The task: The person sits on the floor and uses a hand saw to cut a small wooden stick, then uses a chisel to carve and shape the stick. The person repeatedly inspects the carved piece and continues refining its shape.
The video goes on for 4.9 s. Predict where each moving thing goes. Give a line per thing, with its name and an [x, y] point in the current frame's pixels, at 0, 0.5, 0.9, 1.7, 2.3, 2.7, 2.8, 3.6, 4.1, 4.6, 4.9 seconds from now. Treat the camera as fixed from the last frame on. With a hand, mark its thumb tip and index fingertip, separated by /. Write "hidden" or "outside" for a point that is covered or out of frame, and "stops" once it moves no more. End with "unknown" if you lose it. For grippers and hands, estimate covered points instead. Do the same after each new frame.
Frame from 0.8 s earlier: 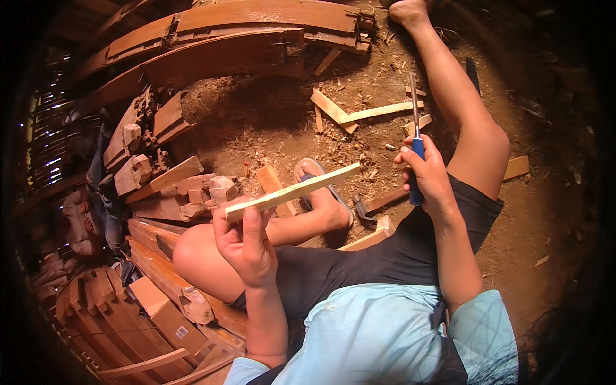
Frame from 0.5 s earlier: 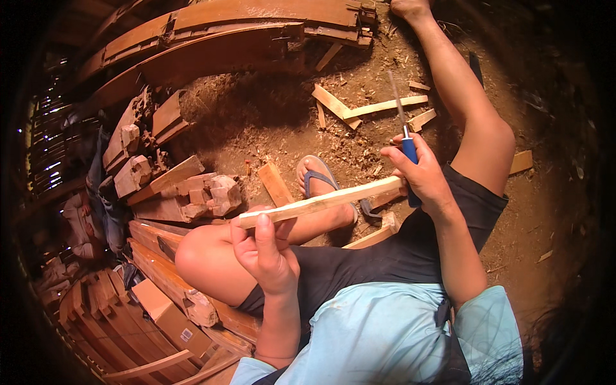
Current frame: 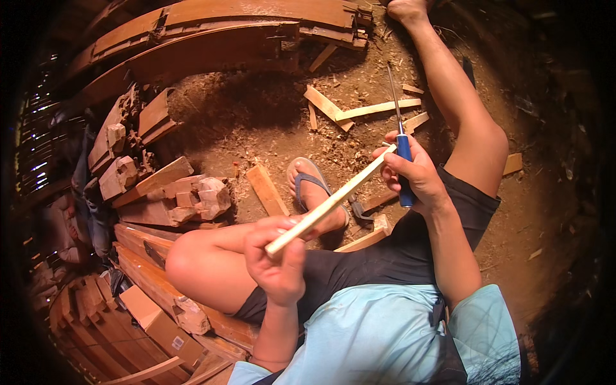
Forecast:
thin pale wooden stick: [332, 201] [367, 247] [349, 234] [351, 171] [359, 179] [360, 175] [356, 173] [358, 171] [357, 173] stops
blue-handled chisel: [402, 138] [377, 151] [359, 152] [392, 184] [388, 210] [392, 211] [385, 210] [373, 197] stops
left hand: [297, 244]/[285, 232] [329, 245]/[374, 248] [342, 255]/[366, 259] [352, 182]/[363, 187] [360, 186]/[367, 187] [358, 184]/[369, 192] [355, 183]/[370, 192] [356, 183]/[369, 192] [354, 184]/[367, 193] stops
right hand: [388, 153]/[388, 138] [371, 193]/[362, 159] [347, 183]/[344, 154] [390, 189]/[391, 173] [388, 223]/[388, 201] [393, 223]/[394, 203] [388, 222]/[388, 203] [381, 215]/[377, 195] [382, 222]/[378, 201] [375, 216]/[373, 196] [377, 212]/[373, 193]

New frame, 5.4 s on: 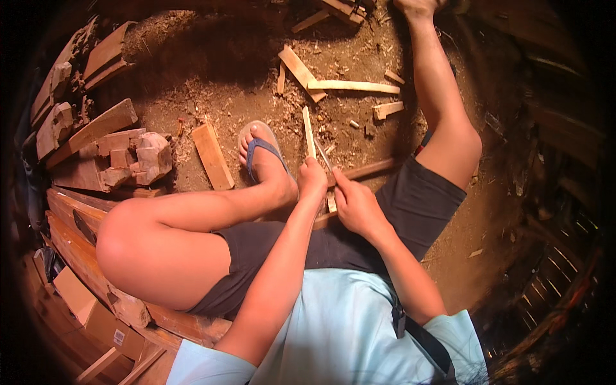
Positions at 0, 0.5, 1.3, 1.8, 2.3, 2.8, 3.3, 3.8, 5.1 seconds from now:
blue-handled chisel: [333, 172] [336, 167] [331, 163] [328, 155] [327, 161] [329, 154] [328, 157] [328, 147] [326, 147]
right hand: [338, 181]/[336, 162] [341, 184]/[340, 162] [336, 180]/[334, 160] [335, 175]/[333, 156] [334, 179]/[330, 159] [336, 175]/[334, 154] [332, 174]/[331, 154] [334, 167]/[332, 148] [331, 161]/[329, 143]

